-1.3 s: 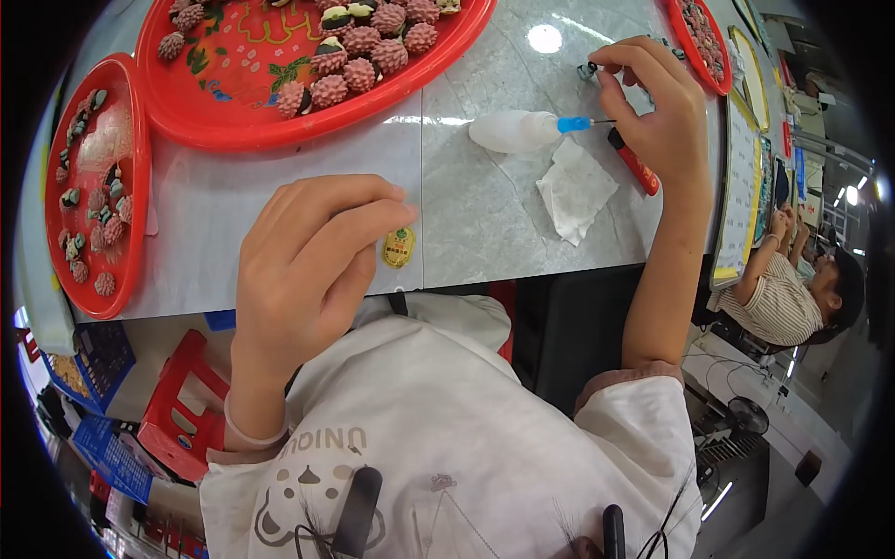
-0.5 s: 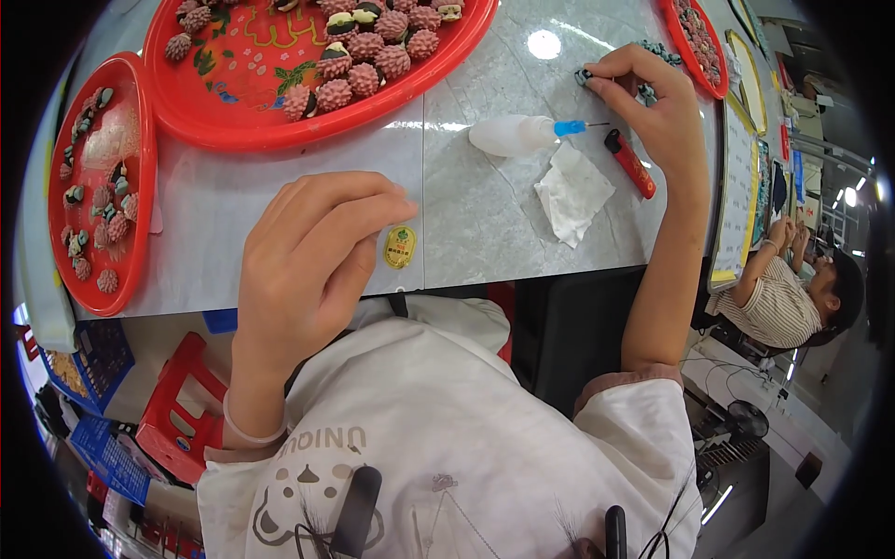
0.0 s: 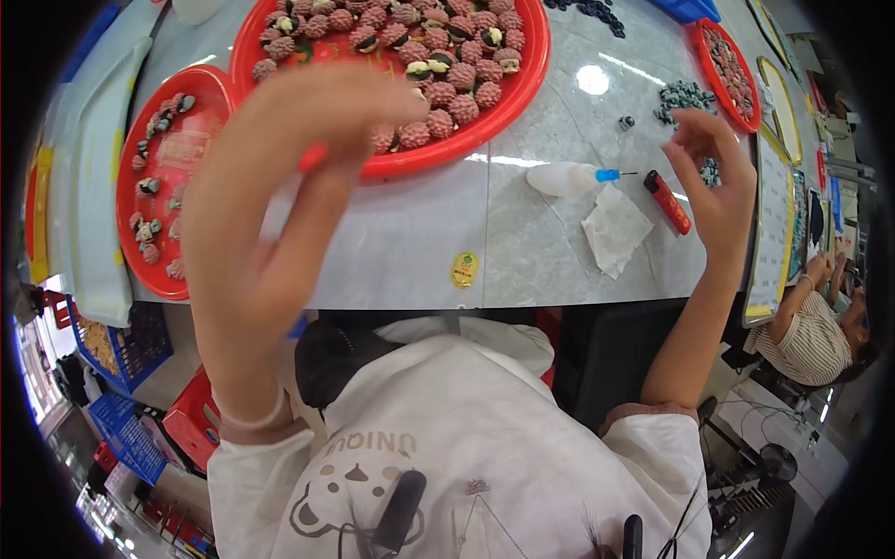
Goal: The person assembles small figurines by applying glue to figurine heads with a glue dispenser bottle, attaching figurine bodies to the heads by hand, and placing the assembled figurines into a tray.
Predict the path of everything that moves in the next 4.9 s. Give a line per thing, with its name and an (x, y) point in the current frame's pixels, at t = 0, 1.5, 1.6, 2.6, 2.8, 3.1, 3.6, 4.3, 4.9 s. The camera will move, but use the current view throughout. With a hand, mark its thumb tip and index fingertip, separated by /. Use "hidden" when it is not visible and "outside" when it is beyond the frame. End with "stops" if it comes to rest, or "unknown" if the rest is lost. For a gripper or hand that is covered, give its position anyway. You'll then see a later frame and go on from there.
left hand: (361, 161)/(399, 109) outside outside (416, 83)/(419, 59) (458, 23)/(444, 5) (509, 38)/outside (478, 49)/(471, 24) (394, 12)/outside (384, 29)/(375, 16)
right hand: (672, 150)/(675, 118) (657, 228)/(661, 220) (657, 228)/(661, 220) (659, 228)/(663, 219) (658, 227)/(662, 219) (664, 236)/(668, 229) stops

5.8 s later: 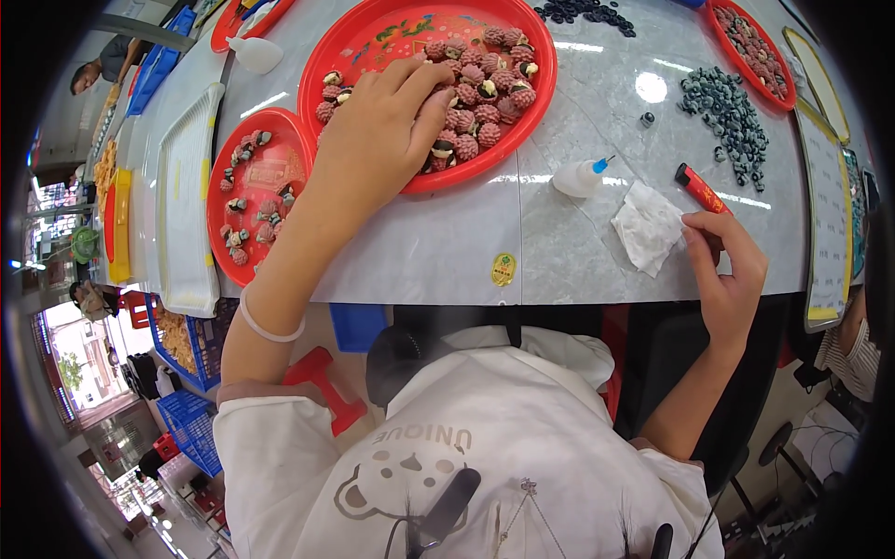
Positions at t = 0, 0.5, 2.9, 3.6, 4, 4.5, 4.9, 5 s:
left hand: (446, 102)/(447, 79) (469, 128)/(460, 70) (459, 104)/(429, 73) (450, 99)/(445, 84) (383, 92)/(392, 68) (412, 87)/(420, 68) (428, 108)/(450, 95) (428, 107)/(448, 94)

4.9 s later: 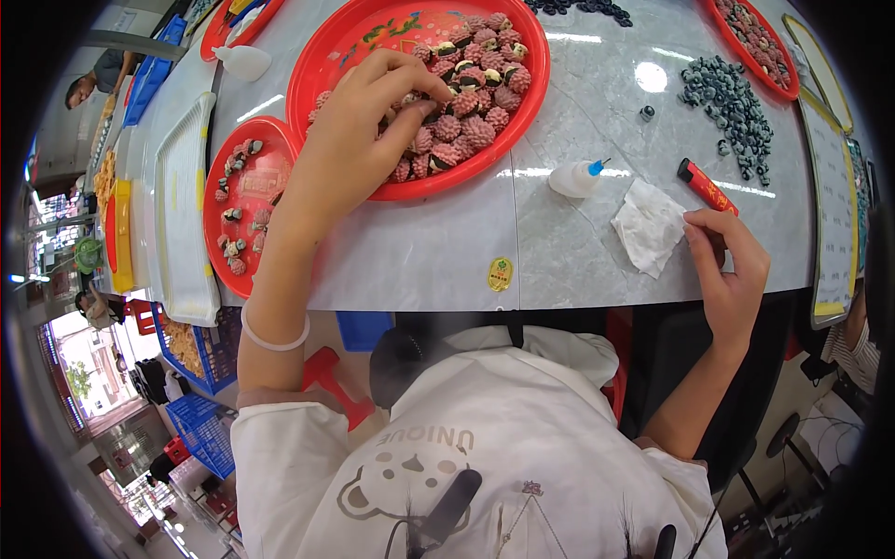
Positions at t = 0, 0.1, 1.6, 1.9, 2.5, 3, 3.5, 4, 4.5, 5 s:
large round red tray of figurine heads: (418, 85) (418, 85) (421, 91) (432, 97) stops
left hand: (417, 111)/(439, 96) (417, 110)/(438, 95) (502, 50)/(457, 36) (511, 68)/(476, 56) (512, 71)/(472, 54) (500, 65)/(485, 66) (495, 130)/(494, 98) (472, 137)/(459, 101) (493, 141)/(490, 110) (494, 134)/(492, 106)
right hand: (699, 227)/(700, 219) (699, 227)/(700, 218) (702, 222)/(704, 214) (701, 222)/(703, 213) (601, 265)/(595, 249) (491, 268)/(475, 200) (498, 259)/(478, 198) (510, 253)/(481, 203) stops

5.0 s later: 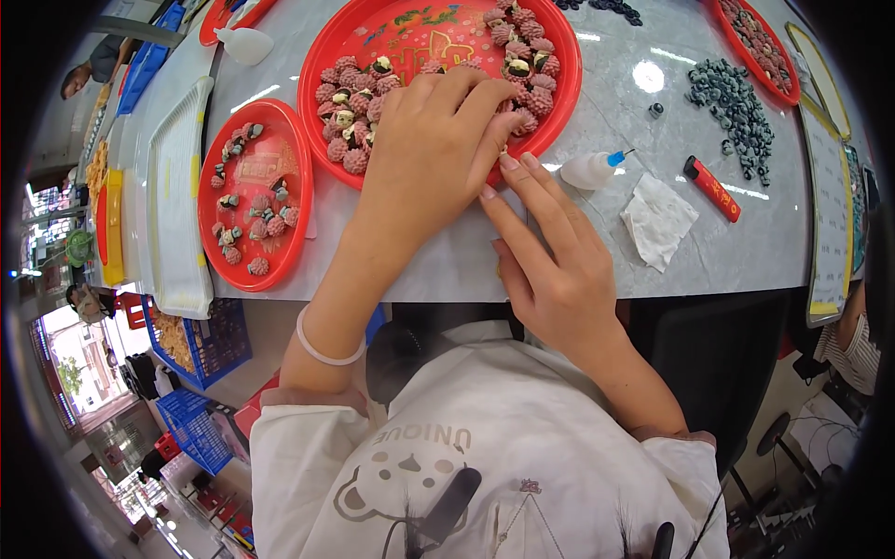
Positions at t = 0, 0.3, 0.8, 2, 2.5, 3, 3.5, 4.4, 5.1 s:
glue bottle with blue needle tip: (590, 169) (590, 169) (590, 169) (671, 203) (659, 230) (612, 262) (662, 169) (583, 176) (583, 176)
pink-haired figurine head: hidden hidden (473, 126) (469, 229) (528, 245) (533, 253) (537, 246) (527, 263) (537, 277)
small grey-blue figurine body: (654, 109) (654, 109) (654, 109) (654, 109) (654, 109) (654, 109) (654, 109) (716, 244) (562, 279)
left hand: (508, 121)/(506, 94) (477, 154)/(492, 121) (459, 136)/(468, 104) (465, 244)/(457, 199) (514, 259)/(534, 206) (525, 264)/(536, 215) (521, 258)/(537, 212) (501, 264)/(530, 211) (522, 305)/(530, 248)
right hand: (522, 241)/(497, 195) (533, 257)/(509, 219) (639, 246)/(640, 214) (710, 222)/(682, 172) (734, 253)/(708, 182) (685, 344)/(731, 240) (670, 194)/(695, 152) (719, 247)/(718, 208) (553, 319)/(586, 277)

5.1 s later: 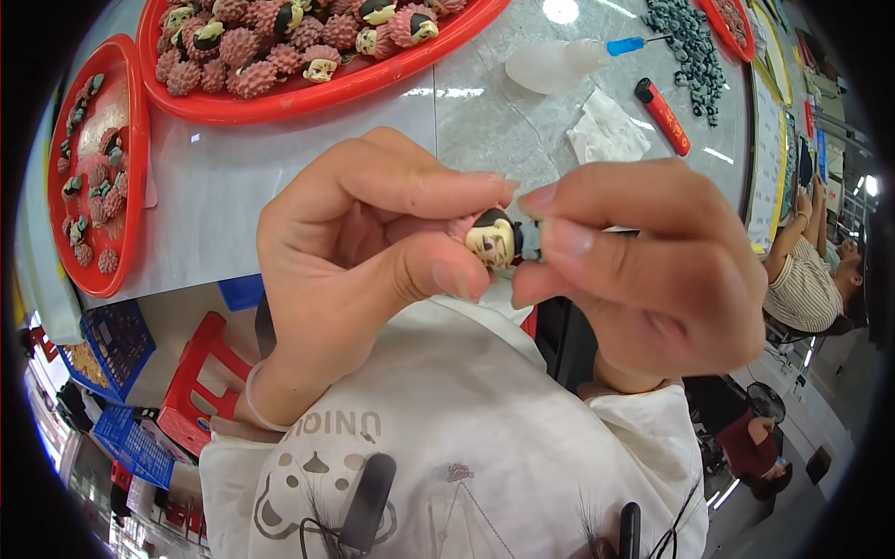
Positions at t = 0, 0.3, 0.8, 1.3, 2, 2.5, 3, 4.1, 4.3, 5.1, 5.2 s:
glue bottle with blue needle tip: (559, 64) (559, 64) (559, 64) (679, 118) (698, 201) (701, 236) (576, 56) stops
pink-haired figurine head: (487, 238) (389, 242) hidden hidden hidden hidden hidden hidden hidden hidden hidden
pink-haired figurine head: hidden hidden (311, 23) (383, 167) (466, 203) (459, 185) (453, 185) (472, 208) (498, 209) (559, 231) (559, 234)
small grey-blue figurine body: (529, 239) (370, 273) hidden hidden hidden hidden hidden hidden hidden hidden hidden
small grey-blue figurine body: hidden hidden hidden hidden hidden hidden hidden (689, 130) (690, 142) (603, 230) (596, 235)
left hand: (478, 300)/(461, 186) (410, 299)/(383, 165) (280, 29)/outside (323, 96)/(416, 112) (459, 225)/(465, 137) (461, 212)/(460, 133) (438, 213)/(437, 148) (459, 238)/(458, 154) (492, 241)/(490, 153) (592, 277)/(521, 162) (587, 295)/(523, 170)
right hand: (508, 295)/(585, 241) (479, 357)/(517, 272) (640, 102)/(661, 64) (700, 145)/(664, 75) (739, 242)/(709, 128) (699, 341)/(752, 185) (543, 102)/(562, 55) (711, 144)/(694, 110) (719, 155)/(694, 114) (591, 265)/(656, 218) (584, 262)/(653, 230)

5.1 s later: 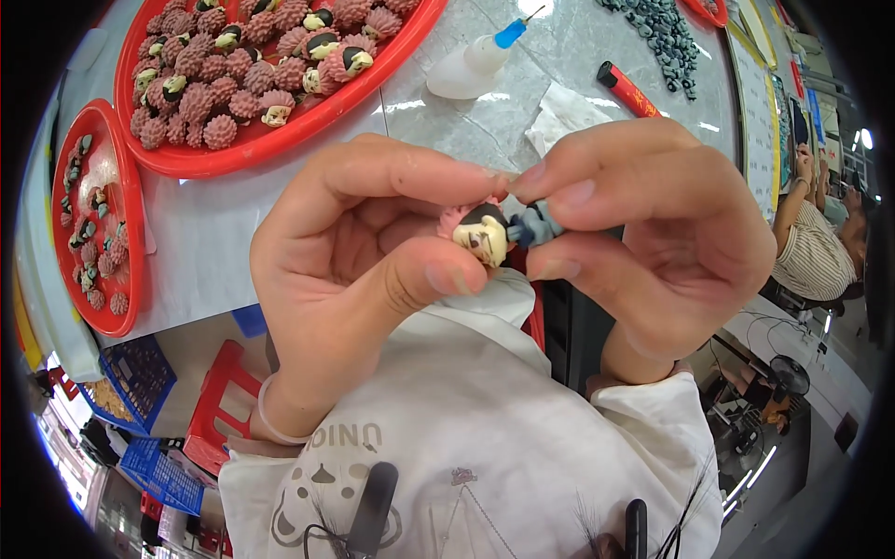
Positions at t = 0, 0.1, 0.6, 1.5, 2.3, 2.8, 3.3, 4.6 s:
glue bottle with blue needle tip: (470, 67) (470, 67) (470, 67) (470, 67) (677, 128) (644, 231) (696, 179) (502, 54)
pink-haired figurine head: (475, 233) (476, 236) (420, 221) hidden hidden hidden hidden hidden
pink-haired figurine head: hidden hidden hidden (196, 99) (368, 174) (417, 198) (418, 188) (454, 206)
small grey-blue figurine body: (536, 225) (528, 231) (452, 224) hidden hidden hidden hidden hidden
left hand: (490, 279)/(447, 169) (491, 297)/(449, 177) (465, 297)/(421, 157) (205, 102)/(187, 81) (359, 221)/(367, 119) (415, 226)/(414, 135) (418, 207)/(412, 131) (442, 230)/(433, 137)
right hand: (536, 262)/(586, 203) (528, 260)/(583, 217) (446, 285)/(478, 223) (594, 84)/(597, 44) (730, 189)/(664, 74) (728, 272)/(731, 125) (745, 261)/(757, 133) (677, 128)/(657, 84)

